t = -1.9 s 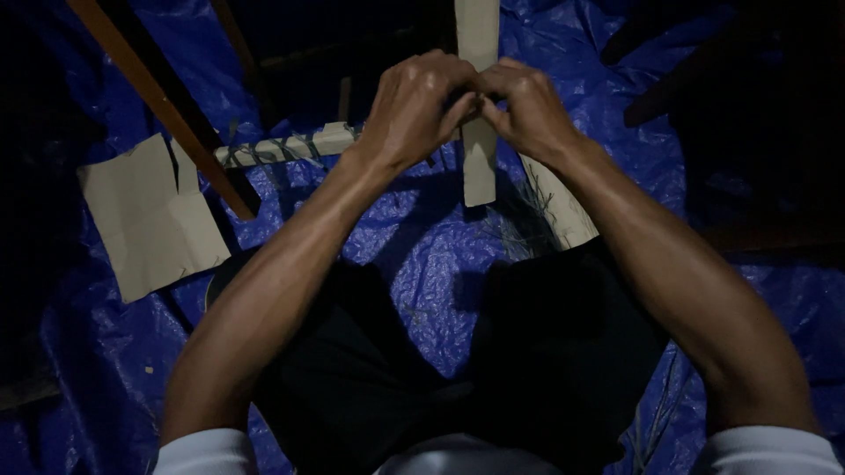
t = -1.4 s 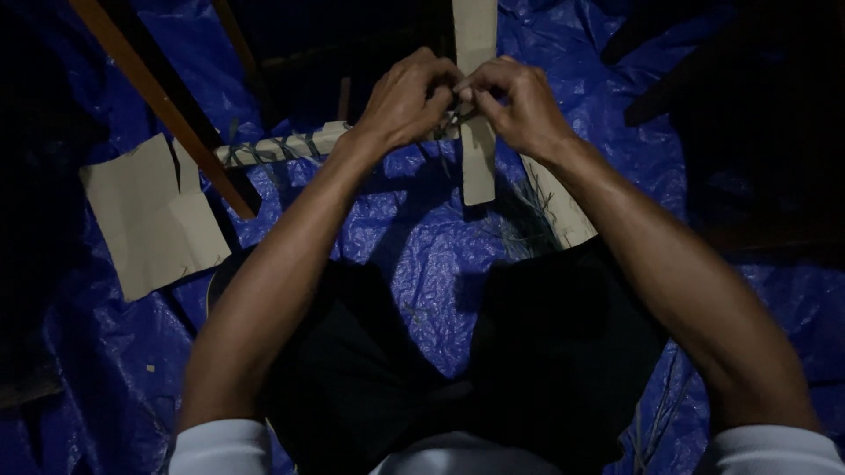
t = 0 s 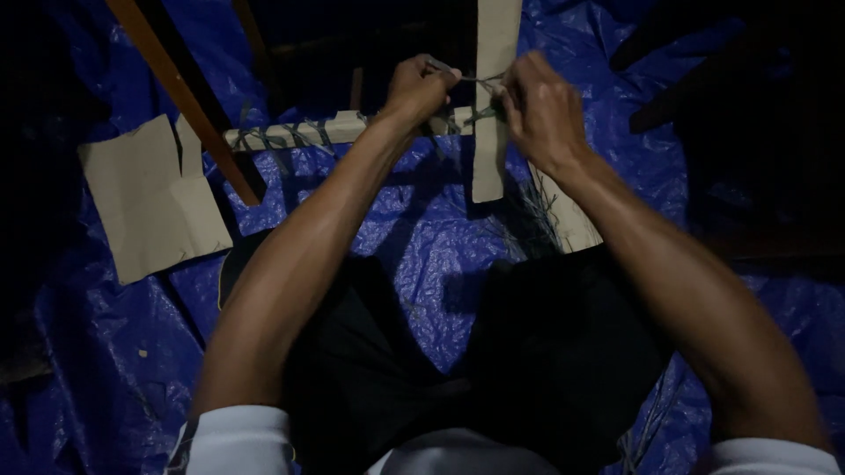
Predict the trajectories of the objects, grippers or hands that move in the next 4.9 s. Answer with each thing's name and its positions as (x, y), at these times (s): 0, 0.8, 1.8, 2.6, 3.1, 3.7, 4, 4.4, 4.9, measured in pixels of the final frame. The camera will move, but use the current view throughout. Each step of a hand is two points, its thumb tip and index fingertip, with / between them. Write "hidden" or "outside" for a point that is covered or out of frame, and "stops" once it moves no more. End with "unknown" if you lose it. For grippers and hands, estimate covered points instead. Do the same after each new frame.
grey-green twine piece: (473, 79) (479, 85) (479, 88) (483, 81) (481, 86) (501, 104) (497, 82) stops
left hand: (456, 71)/(450, 74) (470, 93)/(464, 82) (469, 86)/(470, 75) (471, 73)/(476, 63) (475, 77)/(468, 71) (461, 77)/(457, 58) (443, 93)/(438, 42) (462, 106)/(466, 68) (463, 106)/(467, 73)
right hand: (505, 92)/(510, 86) (485, 71)/(489, 73) (484, 84)/(482, 83) (485, 81)/(492, 72) (499, 88)/(500, 84) (522, 101)/(530, 87) (586, 162)/(580, 161) (535, 231)/(534, 228) (536, 221)/(536, 222)

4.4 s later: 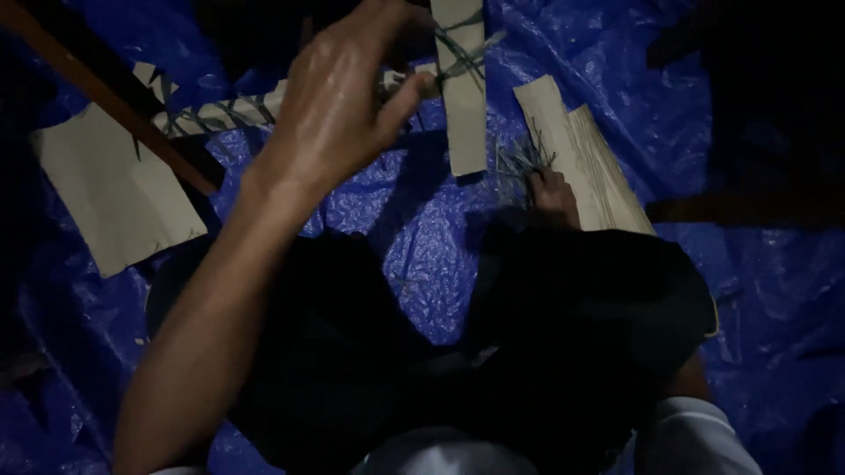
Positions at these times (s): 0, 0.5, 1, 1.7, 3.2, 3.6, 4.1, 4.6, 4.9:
grey-green twine piece: hidden hidden (562, 12) outside hidden outside outside outside outside
left hand: (425, 75)/(424, 24) (427, 74)/(427, 31) outside outside (446, 29)/(442, 22) outside outside outside outside
right hand: (536, 194)/(535, 190) (536, 183)/(536, 183) outside/(568, 11) outside (460, 9)/(460, 1) outside/(459, 2) outside outside outside

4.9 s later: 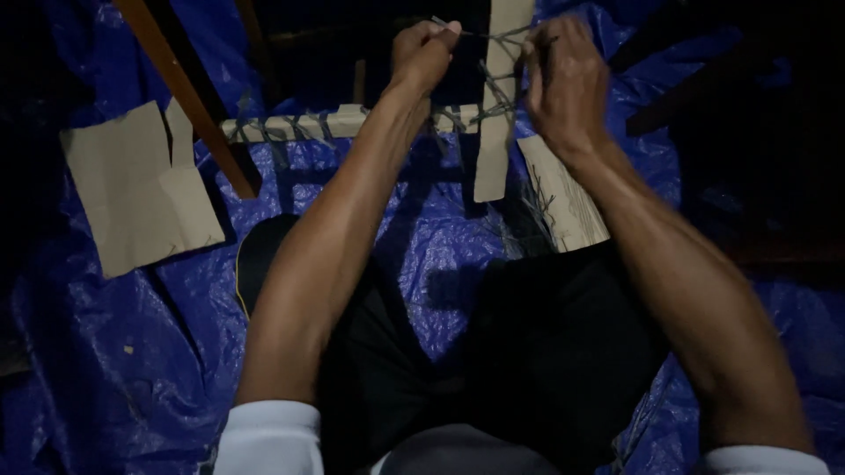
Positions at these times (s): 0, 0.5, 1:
left hand: (456, 27)/(453, 41) (467, 42)/(455, 48) (491, 26)/(486, 20)
right hand: (532, 46)/(535, 48) (505, 20)/(504, 21) (496, 38)/(493, 34)

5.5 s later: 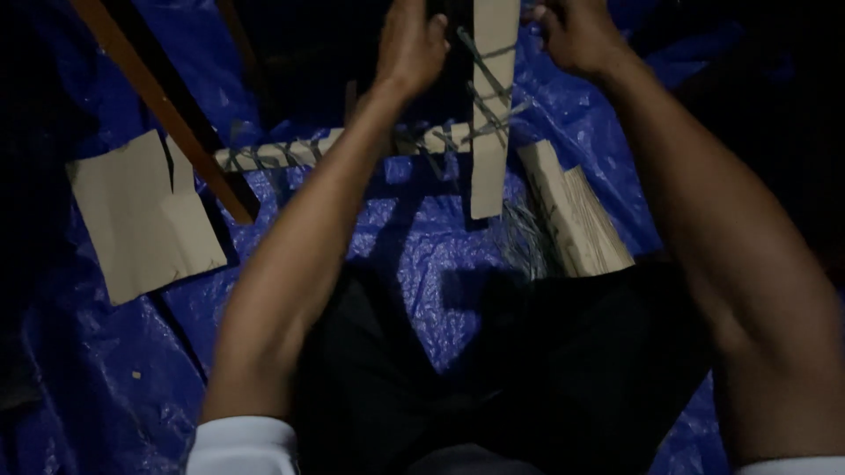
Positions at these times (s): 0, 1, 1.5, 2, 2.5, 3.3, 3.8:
grey-green twine piece: (527, 15) (452, 3) (493, 16) hidden hidden (465, 2) outside
left hand: (439, 10)/outside (434, 5)/(414, 8) (485, 12)/outside (470, 6)/outside outside outside outside
right hand: (541, 11)/outside outside/(573, 5) (505, 23)/(510, 29) (519, 5)/(517, 11) outside (521, 6)/(522, 19) outside/(571, 2)

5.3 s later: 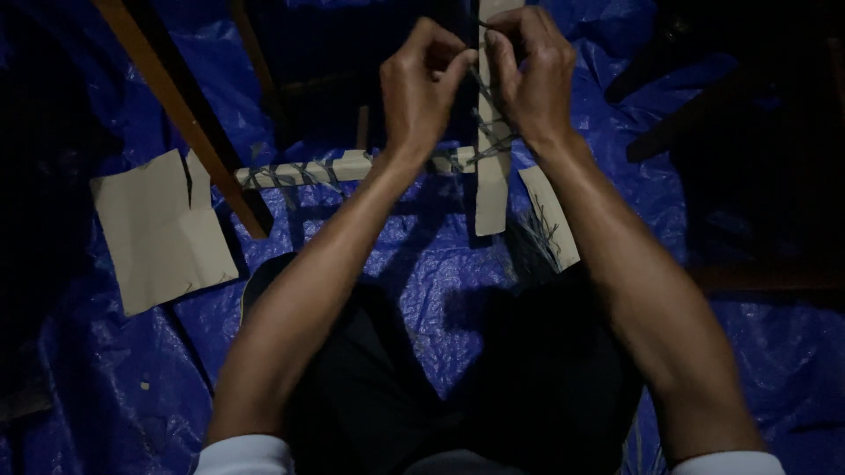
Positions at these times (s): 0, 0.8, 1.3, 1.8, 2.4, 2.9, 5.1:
grey-green twine piece: (481, 32) (482, 30) (470, 52) (485, 42) (486, 43) (474, 38) hidden
left hand: (471, 48)/(456, 43) (474, 32)/(466, 17) (459, 39)/(471, 24) (476, 41)/(469, 33) (482, 41)/(482, 48) (477, 40)/(482, 43) unknown
right hand: (493, 32)/(494, 27) (489, 33)/(485, 33) (493, 34)/(485, 36) (491, 52)/(498, 44) (494, 45)/(498, 43) (492, 44)/(496, 39) (544, 251)/(541, 251)

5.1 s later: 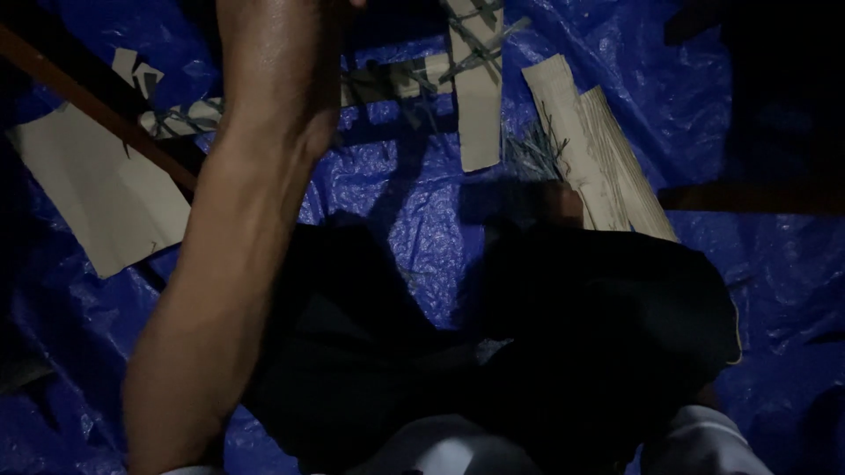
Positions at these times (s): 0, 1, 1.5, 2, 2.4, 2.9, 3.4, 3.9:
right hand: (546, 178)/(543, 178) outside/(639, 21) outside outside outside outside outside outside

